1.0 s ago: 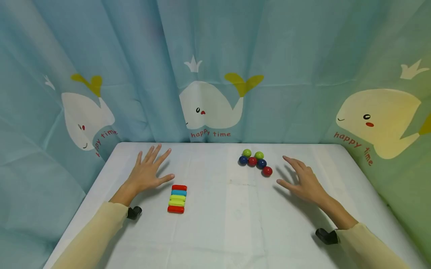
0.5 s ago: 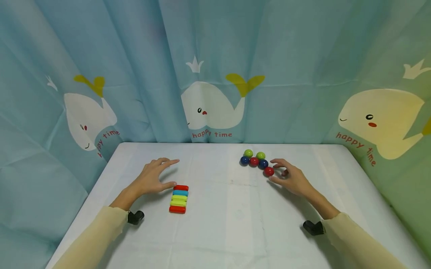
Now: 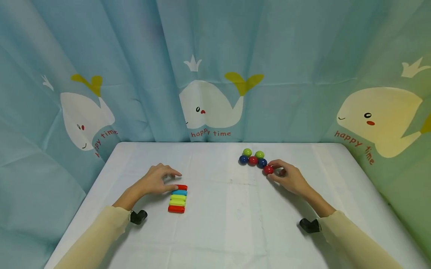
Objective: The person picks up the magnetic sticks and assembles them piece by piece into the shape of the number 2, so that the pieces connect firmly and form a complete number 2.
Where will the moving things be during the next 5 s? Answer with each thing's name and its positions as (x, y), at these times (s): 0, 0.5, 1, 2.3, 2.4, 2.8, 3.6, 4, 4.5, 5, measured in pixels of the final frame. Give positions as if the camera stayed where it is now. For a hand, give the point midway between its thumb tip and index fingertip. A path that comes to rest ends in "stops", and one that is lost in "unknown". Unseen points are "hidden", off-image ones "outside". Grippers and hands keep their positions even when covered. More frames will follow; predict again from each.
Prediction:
red magnetic stick: (180, 188) (182, 185) (182, 183) (232, 181) (235, 181) (242, 182) (245, 182) stops
red magnetic ball: (268, 170) (268, 170) (268, 172) (258, 183) stops
left hand: (188, 182) (191, 184) (192, 185) (243, 183) (245, 183) (252, 184) (255, 183) (253, 170) (254, 159) (252, 162)
right hand: (278, 171) (278, 171) (278, 172) (267, 183) stops

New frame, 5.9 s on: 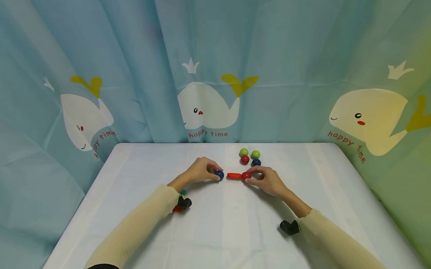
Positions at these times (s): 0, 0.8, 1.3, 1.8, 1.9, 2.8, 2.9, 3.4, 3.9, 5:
red magnetic stick: (234, 176) (233, 176) (225, 175) (204, 173) (201, 172) (196, 170) (196, 170) (196, 170) (198, 170) (205, 171)
red magnetic ball: (246, 176) (244, 176) (237, 175) (216, 172) (213, 172) (208, 170) (207, 171) (207, 171) (209, 170) (216, 172)
dark blue magnetic ball: (220, 175) (222, 175) (214, 173) (193, 172) (190, 172) (185, 170) (185, 169) (186, 169) (186, 170) (194, 171)
light blue magnetic stick: (182, 192) (182, 192) (182, 192) (182, 192) (182, 192) (182, 192) (182, 192) (179, 191) (186, 191) (224, 185)
left hand: (230, 175) (232, 176) (225, 174) (203, 172) (200, 172) (194, 169) (194, 169) (194, 169) (196, 169) (204, 171)
right hand: (255, 177) (253, 177) (246, 176) (224, 172) (221, 172) (188, 188) (187, 189) (189, 191) (196, 191) (232, 183)

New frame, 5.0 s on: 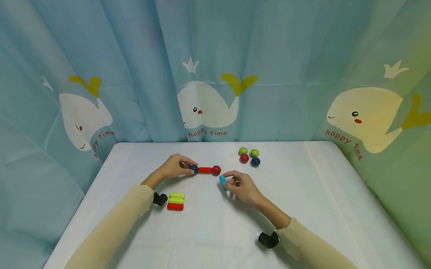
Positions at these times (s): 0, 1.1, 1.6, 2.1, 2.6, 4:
red magnetic stick: (205, 170) (213, 172) stops
red magnetic ball: (216, 170) (224, 173) stops
dark blue magnetic ball: (194, 170) (201, 171) stops
dark blue magnetic ball: (255, 161) (255, 161) (255, 161) (255, 161) (255, 161) (253, 171)
left hand: (204, 169) (211, 172) stops
right hand: (232, 182) (235, 181) (235, 181) (235, 181) (242, 178) (261, 172)

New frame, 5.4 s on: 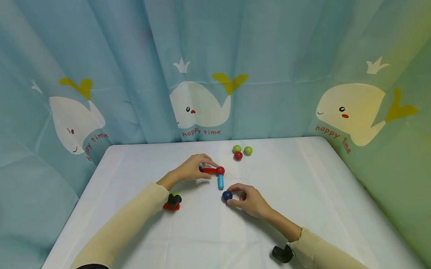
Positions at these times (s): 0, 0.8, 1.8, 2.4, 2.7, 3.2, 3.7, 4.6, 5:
left hand: (223, 172) (231, 184) (231, 182) (232, 182) (232, 179) (205, 168) (206, 168) (207, 169) (188, 182)

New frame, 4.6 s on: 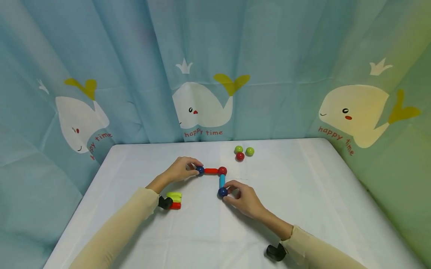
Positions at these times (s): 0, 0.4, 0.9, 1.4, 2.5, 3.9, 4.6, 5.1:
lime green magnetic stick: (174, 195) (174, 195) (175, 194) (179, 191) (212, 187) stops
left hand: (209, 169) (190, 182) (184, 193) (188, 192) (221, 188) (244, 155) (250, 157) (245, 156)

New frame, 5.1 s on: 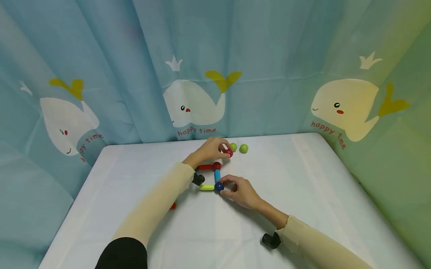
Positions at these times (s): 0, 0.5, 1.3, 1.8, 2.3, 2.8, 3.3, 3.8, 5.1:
red magnetic ball: (229, 153) (195, 166) (191, 186) (193, 187) (197, 183) (196, 186) (194, 186) (193, 188) (191, 185)
left hand: (238, 154) (205, 167) (200, 187) (203, 188) (207, 184) (205, 187) (204, 187) (202, 188) (200, 186)

